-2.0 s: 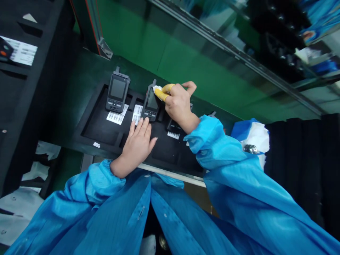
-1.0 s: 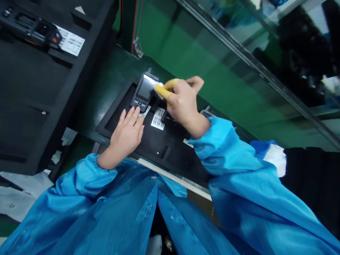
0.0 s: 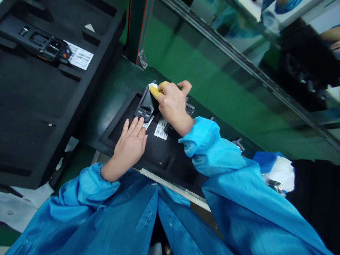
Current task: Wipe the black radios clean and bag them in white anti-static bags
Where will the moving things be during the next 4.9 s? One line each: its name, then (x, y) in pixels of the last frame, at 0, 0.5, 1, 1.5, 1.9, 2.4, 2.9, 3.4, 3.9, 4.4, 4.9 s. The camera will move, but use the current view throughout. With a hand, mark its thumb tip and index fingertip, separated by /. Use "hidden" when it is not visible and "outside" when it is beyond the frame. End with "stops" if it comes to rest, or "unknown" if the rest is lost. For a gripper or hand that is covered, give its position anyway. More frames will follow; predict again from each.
small white wipe: (153, 87) (149, 99) (149, 95) (146, 128) (291, 192) (245, 205) (245, 207) (245, 207) hidden hidden hidden
black radio: (237, 145) (237, 145) (237, 145) (237, 145) (237, 145) (237, 145) (237, 145) (234, 148) (232, 152) outside outside
white anti-static bag: hidden hidden hidden hidden hidden hidden (282, 209) (271, 204) (231, 193) (231, 195) (233, 200)
left hand: (146, 134)/(147, 128) (145, 135)/(146, 128) (145, 134)/(146, 127) (129, 132)/(137, 124) (132, 131)/(138, 125) (187, 152)/(194, 148) (215, 174)/(214, 170) (322, 225)/(276, 182) (267, 185)/(231, 168) (262, 193)/(239, 178) (260, 194)/(239, 180)
right hand: (159, 90)/(151, 91) (154, 104)/(144, 102) (154, 102)/(146, 102) (157, 136)/(145, 133) (296, 209)/(286, 186) (260, 210)/(257, 202) (301, 207)/(300, 208) (268, 199)/(254, 193) (248, 135)/(242, 134) outside outside

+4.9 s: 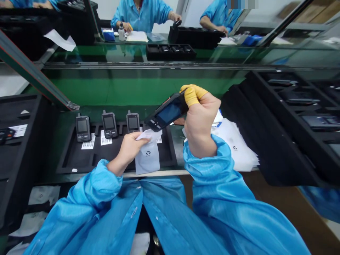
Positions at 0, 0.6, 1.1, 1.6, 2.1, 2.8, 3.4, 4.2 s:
black radio: (169, 113) (163, 117) (168, 121) (167, 122) (170, 120) (174, 119) (181, 117) (171, 131)
white anti-static bag: (148, 152) (149, 153) (149, 153) (153, 151) (156, 149) (152, 149) (159, 143) (183, 118)
left hand: (152, 138)/(148, 139) (152, 135)/(147, 140) (152, 133)/(151, 135) (157, 135)/(155, 133) (158, 131)/(157, 126) (154, 126)/(150, 128) (167, 120)/(162, 124) (185, 90)/(179, 93)
right hand: (186, 88)/(178, 89) (182, 92)/(174, 91) (179, 94)/(174, 96) (173, 94)/(170, 98) (176, 95)/(172, 99) (185, 90)/(182, 94) (188, 91)/(186, 92) (167, 136)/(166, 121)

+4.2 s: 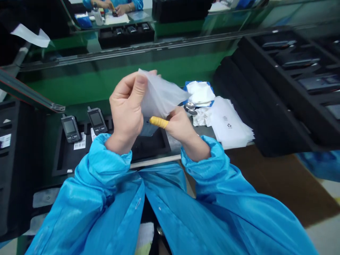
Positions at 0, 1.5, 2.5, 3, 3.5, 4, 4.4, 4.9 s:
black radio: (119, 115) (119, 115) (112, 95) (120, 97) (123, 104) (119, 108) (123, 112) (120, 118)
white anti-static bag: (157, 103) hidden (148, 131) stops
white anti-static bag: hidden (130, 142) (103, 146) (106, 148) (103, 150) (99, 142) (107, 134) (103, 118)
left hand: (147, 68)/(149, 75) (131, 121)/(132, 125) (115, 130)/(112, 128) (119, 132)/(116, 130) (114, 127)/(116, 127) (102, 116)/(115, 123) (114, 110)/(120, 110) (104, 97)/(115, 93)
right hand: (147, 124)/(148, 109) (129, 133)/(133, 131) (104, 54)/(106, 57) (117, 60)/(116, 61) (116, 73)/(113, 77) (109, 77)/(110, 82) (114, 82)/(114, 87) (112, 98)/(112, 91)

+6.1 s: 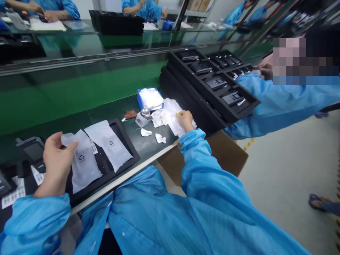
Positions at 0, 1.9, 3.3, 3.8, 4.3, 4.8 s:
black radio: (33, 152) (30, 151) outside outside hidden hidden
white anti-static bag: hidden outside outside outside outside (34, 177)
white anti-static bag: hidden (65, 175) (65, 175) (65, 175) (74, 167) (62, 146)
right hand: (178, 117)/(177, 116) (25, 142)/(27, 141) outside outside (77, 144)/(76, 141) (77, 126)/(78, 125)

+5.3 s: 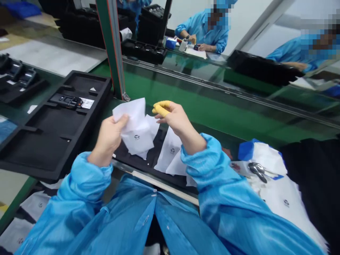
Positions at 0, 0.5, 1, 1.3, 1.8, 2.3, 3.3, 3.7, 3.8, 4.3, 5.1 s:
black radio: (131, 119) (131, 121) (133, 90) (140, 106) (147, 109) (145, 112) (138, 125) (143, 112) (147, 108) (145, 119) (132, 115)
white anti-static bag: (135, 127) (106, 128) (117, 129) (124, 138) (127, 138) (131, 145) (130, 134) (136, 123) (137, 125) (141, 137) (142, 120)
left hand: (133, 114)/(130, 115) (114, 127)/(109, 126) (126, 130)/(122, 128) (129, 128)/(123, 134) (128, 127)/(126, 132) (133, 137)/(136, 139) (128, 113)/(134, 105) (138, 118)/(137, 106) (141, 129)/(138, 118) (143, 136)/(144, 127) (139, 130)/(144, 120)
right hand: (152, 107)/(153, 108) (131, 106)/(131, 107) (161, 50)/(153, 53) (152, 69)/(147, 75) (157, 71)/(156, 76) (145, 75)/(144, 81) (135, 103)/(138, 104) (145, 84)/(146, 87) (152, 76)/(154, 79) (140, 78)/(146, 91) (146, 94)/(150, 100)

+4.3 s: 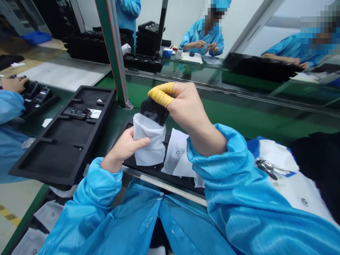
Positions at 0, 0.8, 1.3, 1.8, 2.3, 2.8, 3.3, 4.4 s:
black radio: (152, 124) (143, 122) hidden hidden hidden hidden hidden hidden
white anti-static bag: (149, 141) (150, 125) (145, 120) (139, 127) (132, 136) (134, 137) (140, 134) (140, 134)
white anti-static bag: (184, 166) (184, 166) (184, 166) (184, 166) (184, 166) (191, 156) (339, 161) outside
left hand: (151, 140)/(150, 132) (147, 134)/(150, 125) (146, 131)/(141, 124) (138, 139)/(134, 134) (132, 140)/(128, 136) (135, 139)/(132, 132) (177, 161)/(176, 156) (221, 175)/(215, 171)
right hand: (147, 91)/(151, 101) (152, 103)/(155, 108) (153, 100)/(156, 91) (137, 111)/(139, 99) (141, 111)/(145, 92) (193, 137)/(197, 128) (324, 159)/(337, 140) outside

